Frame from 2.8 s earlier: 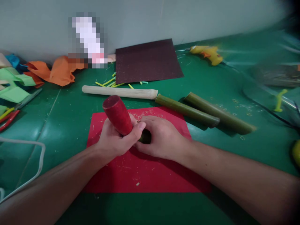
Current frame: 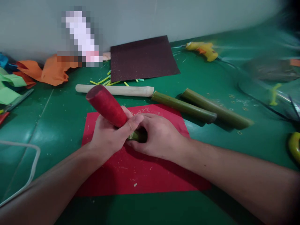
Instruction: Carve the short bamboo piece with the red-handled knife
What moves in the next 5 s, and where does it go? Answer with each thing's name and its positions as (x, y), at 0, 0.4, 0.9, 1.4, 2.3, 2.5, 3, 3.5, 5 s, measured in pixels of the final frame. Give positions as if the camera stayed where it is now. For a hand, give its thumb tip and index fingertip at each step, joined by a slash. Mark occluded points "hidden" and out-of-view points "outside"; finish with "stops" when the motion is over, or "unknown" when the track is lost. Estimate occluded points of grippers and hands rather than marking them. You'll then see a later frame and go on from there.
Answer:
red-handled knife: (112, 112) (116, 114) (112, 114) (104, 110) (113, 112) (112, 110) (108, 108) (114, 110) (110, 110)
left hand: (139, 116)/(133, 124) (145, 120)/(131, 132) (140, 119)/(130, 131) (136, 114)/(129, 125) (139, 118)/(133, 127) (138, 115)/(133, 125) (134, 109)/(126, 124) (138, 115)/(132, 125) (137, 116)/(132, 124)

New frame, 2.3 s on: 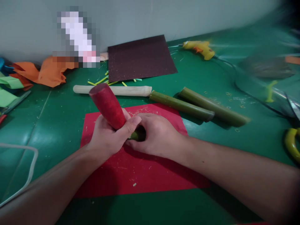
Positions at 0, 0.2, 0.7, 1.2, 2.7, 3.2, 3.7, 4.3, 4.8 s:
red-handled knife: (112, 112) (110, 110) (106, 109) (113, 110) (108, 110) (110, 111) (113, 108) (117, 109) (117, 109)
left hand: (137, 118)/(131, 127) (136, 115)/(131, 125) (132, 109)/(124, 124) (136, 115)/(130, 125) (135, 115)/(130, 124) (135, 116)/(130, 124) (136, 117)/(132, 124) (138, 116)/(132, 124) (137, 116)/(130, 127)

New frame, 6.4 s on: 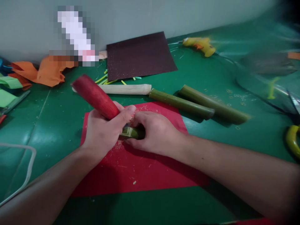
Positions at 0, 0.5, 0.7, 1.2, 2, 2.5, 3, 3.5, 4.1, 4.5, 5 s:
red-handled knife: (102, 103) (116, 109) (113, 108) (114, 109) (114, 106) (115, 105) (112, 106) (118, 104) (116, 107) (118, 107) (114, 106)
left hand: (130, 108)/(124, 120) (137, 116)/(129, 128) (137, 115)/(132, 123) (139, 118)/(130, 127) (137, 113)/(129, 125) (135, 112)/(125, 126) (135, 112)/(129, 124) (139, 108)/(131, 121) (136, 111)/(131, 123) (136, 113)/(130, 124) (135, 110)/(131, 119)
right hand: (129, 139)/(135, 131) (131, 137)/(131, 130) (130, 137)/(130, 129) (131, 137)/(132, 131) (130, 138)/(130, 129) (129, 139)/(133, 132) (129, 139)/(131, 131) (129, 138)/(130, 128) (131, 137)/(127, 126) (131, 139)/(129, 130) (132, 138)/(129, 127)

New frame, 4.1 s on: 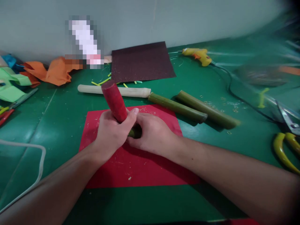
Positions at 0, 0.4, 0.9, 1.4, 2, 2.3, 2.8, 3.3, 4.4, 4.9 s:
red-handled knife: (117, 106) (119, 106) (115, 105) (111, 104) (116, 106) (119, 105) (117, 105) (113, 102) (118, 104) (119, 104)
right hand: (129, 136)/(126, 125) (129, 137)/(128, 129) (130, 136)/(128, 126) (128, 138)/(129, 130) (128, 137)/(127, 127) (127, 137)/(129, 129) (127, 136)/(128, 128) (127, 136)/(132, 131) (129, 137)/(130, 129) (128, 137)/(130, 129)

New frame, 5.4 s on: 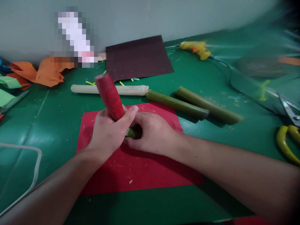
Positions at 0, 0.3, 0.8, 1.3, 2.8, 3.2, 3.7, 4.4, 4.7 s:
red-handled knife: (113, 103) (111, 103) (95, 97) (111, 102) (110, 102) (113, 103) (109, 102) stops
left hand: (133, 108)/(127, 122) (133, 108)/(126, 120) (121, 96)/(116, 118) (133, 107)/(127, 120) (130, 110)/(125, 120) (132, 112)/(125, 121) (130, 109)/(124, 120) (129, 113)/(122, 124) (130, 110)/(126, 120)

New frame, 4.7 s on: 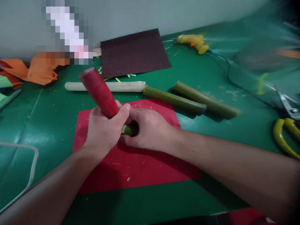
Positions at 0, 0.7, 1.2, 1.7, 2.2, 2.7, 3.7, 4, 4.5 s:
red-handled knife: (104, 99) (101, 98) (107, 99) (105, 99) (108, 99) (110, 99) (112, 99) (102, 97) (110, 98)
left hand: (126, 107)/(121, 118) (124, 108)/(116, 121) (127, 109)/(120, 120) (128, 105)/(123, 116) (131, 106)/(123, 119) (131, 107)/(122, 121) (132, 108)/(121, 123) (128, 102)/(122, 118) (132, 108)/(124, 120)

